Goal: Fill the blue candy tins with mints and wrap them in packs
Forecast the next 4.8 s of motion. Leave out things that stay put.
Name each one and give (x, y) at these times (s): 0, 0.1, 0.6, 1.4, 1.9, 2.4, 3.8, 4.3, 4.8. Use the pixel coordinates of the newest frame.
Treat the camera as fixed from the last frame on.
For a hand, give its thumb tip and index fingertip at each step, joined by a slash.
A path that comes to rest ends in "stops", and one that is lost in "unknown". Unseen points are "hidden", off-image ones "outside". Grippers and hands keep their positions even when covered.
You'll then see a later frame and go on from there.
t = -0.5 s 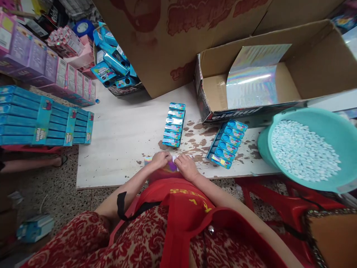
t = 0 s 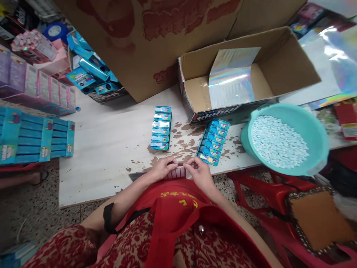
holographic sticker sheet: (170, 173) (171, 171) (171, 171) (171, 171) (160, 170) (158, 169) (171, 171) (171, 171) (173, 174)
left hand: (177, 165)/(178, 165) (180, 162)/(180, 165) (201, 145)/(205, 144) (211, 152)/(208, 147) (155, 163)/(156, 167) (155, 162)/(155, 166) (206, 144)/(206, 142) (197, 156)/(194, 152) (168, 167)/(166, 170)
right hand: (184, 163)/(187, 166) (189, 160)/(191, 164) (213, 149)/(217, 152) (218, 153)/(223, 149) (166, 166)/(163, 158) (162, 168)/(157, 164) (219, 147)/(225, 147) (229, 151)/(230, 149) (182, 171)/(180, 167)

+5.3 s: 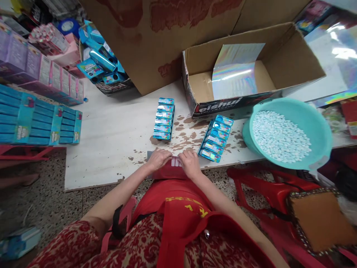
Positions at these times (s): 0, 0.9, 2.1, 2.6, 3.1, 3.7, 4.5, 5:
holographic sticker sheet: (172, 164) (167, 167) hidden hidden hidden (171, 172) (167, 167) (164, 172)
left hand: (172, 158)/(171, 160) (165, 158)/(164, 163) (187, 153)/(185, 157) (211, 128)/(214, 126) (207, 129)/(207, 128) (161, 171)/(161, 168) (160, 159)/(159, 162) (163, 154)/(164, 155)
right hand: (179, 159)/(179, 158) (175, 157)/(173, 154) (192, 150)/(191, 152) (222, 130)/(221, 132) unknown

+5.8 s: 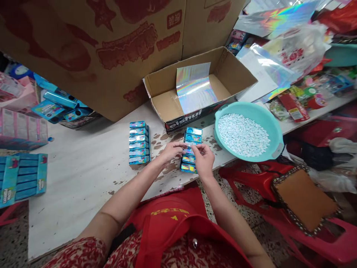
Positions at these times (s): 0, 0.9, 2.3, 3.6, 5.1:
left hand: (185, 151)/(189, 147) (183, 138)/(185, 136) (142, 194)/(138, 198) (137, 192)/(137, 193) unknown
right hand: (193, 145)/(195, 147) (196, 138)/(197, 140) (150, 193)/(146, 188) (140, 195)/(139, 195) (197, 130)/(196, 131)

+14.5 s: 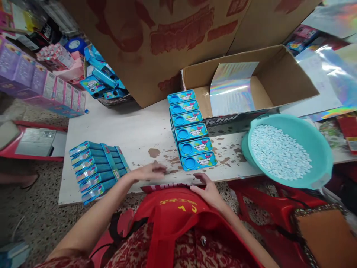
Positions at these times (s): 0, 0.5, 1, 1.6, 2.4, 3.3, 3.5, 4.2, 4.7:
holographic sticker sheet: (168, 188) (187, 181) (212, 175) (220, 181) (219, 170) (218, 177) stops
left hand: (164, 171)/(166, 167) (171, 176)/(166, 178) (192, 173)/(191, 175) (201, 178)/(202, 179) (195, 171)/(194, 169) (221, 188)/(216, 179) (195, 176)/(192, 168) (179, 160)/(175, 155) (179, 178)/(173, 169)
right hand: (193, 182)/(193, 176) (209, 171)/(213, 176) (235, 160)/(232, 161) (213, 180)/(207, 172) (241, 161)/(239, 162) (235, 179)/(232, 178) (216, 169)/(215, 169) (203, 157)/(212, 150) (232, 149)/(232, 140)

